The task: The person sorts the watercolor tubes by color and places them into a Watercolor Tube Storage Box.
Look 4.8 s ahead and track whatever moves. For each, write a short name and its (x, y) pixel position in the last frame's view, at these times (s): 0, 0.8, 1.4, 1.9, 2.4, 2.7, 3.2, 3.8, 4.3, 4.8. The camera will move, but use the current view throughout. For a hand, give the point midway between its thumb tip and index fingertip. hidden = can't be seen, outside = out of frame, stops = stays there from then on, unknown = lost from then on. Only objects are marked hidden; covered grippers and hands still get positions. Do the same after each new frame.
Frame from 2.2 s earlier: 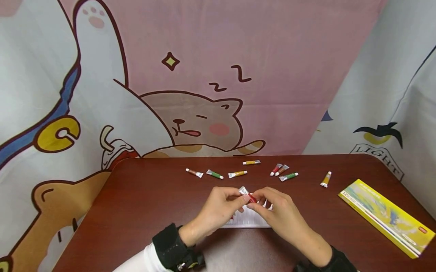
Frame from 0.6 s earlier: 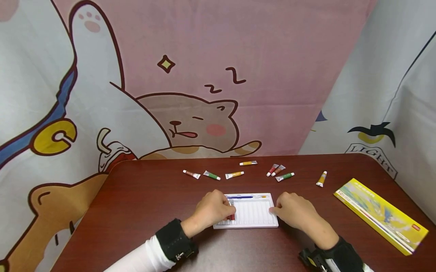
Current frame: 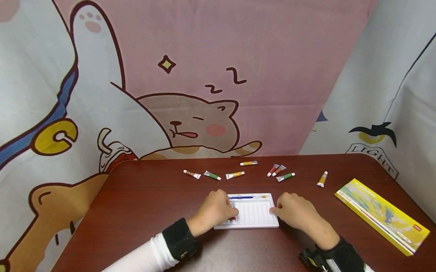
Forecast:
crimson paint tube: (272, 169) (272, 169) (272, 169) (272, 169) (272, 169) (272, 169) (268, 173) (267, 166) (258, 168) (241, 183)
left hand: (228, 217) (229, 221) (232, 222) (233, 222) (233, 222) (233, 222) (233, 223) (231, 222) (230, 194) (239, 189)
right hand: (276, 217) (275, 217) (275, 217) (275, 217) (277, 183) (276, 171) (273, 170) (271, 173) (260, 175) (244, 191)

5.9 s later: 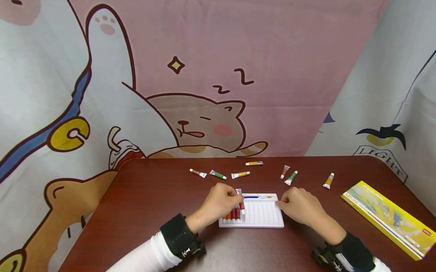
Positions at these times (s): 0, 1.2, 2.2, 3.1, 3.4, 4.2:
crimson paint tube: (241, 202) (244, 212) stops
left hand: (238, 204) (238, 215) (241, 221) stops

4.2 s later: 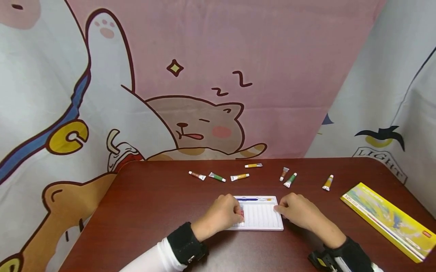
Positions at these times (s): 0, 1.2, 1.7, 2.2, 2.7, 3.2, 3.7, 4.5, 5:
reddish-brown paint tube: (197, 175) (198, 176) (199, 178) (199, 176) (210, 182) (231, 197) (242, 210) (247, 215) (247, 214)
left hand: (240, 222) (194, 177) (194, 180) (196, 181) (209, 185) (229, 203) (240, 215) (244, 220) (245, 222)

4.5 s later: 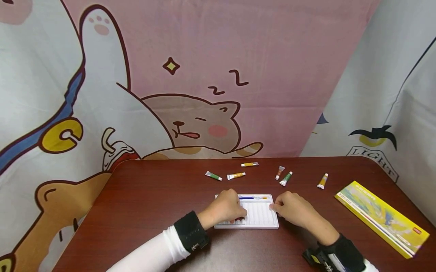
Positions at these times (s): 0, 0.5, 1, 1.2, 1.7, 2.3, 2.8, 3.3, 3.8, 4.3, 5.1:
left hand: (240, 219) (241, 220) (241, 219) (241, 220) (241, 220) (225, 202) (211, 213) stops
right hand: (276, 213) (275, 213) (275, 213) (275, 213) (275, 213) (275, 213) (274, 213) (275, 213) (276, 196) (277, 167) (279, 176)

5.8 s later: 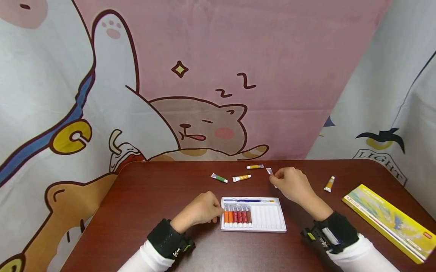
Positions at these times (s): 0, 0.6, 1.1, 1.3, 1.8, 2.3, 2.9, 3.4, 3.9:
brown paint tube: (272, 176) (258, 202) (254, 215) stops
right hand: (274, 183) (261, 211) (256, 220) (255, 221) (255, 221) stops

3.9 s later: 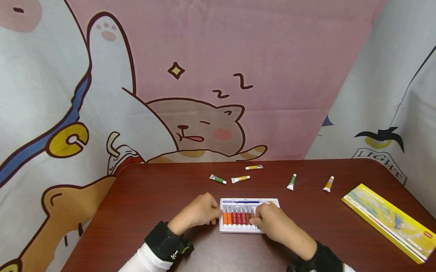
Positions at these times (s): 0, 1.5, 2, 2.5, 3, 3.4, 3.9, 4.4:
green paint tube: (218, 179) (218, 179) (218, 179) (218, 179) (218, 179) (215, 178) (213, 180) (229, 164)
right hand: (254, 226) (254, 226) (254, 227) (251, 218) (221, 183) (215, 184) (217, 184) (232, 171)

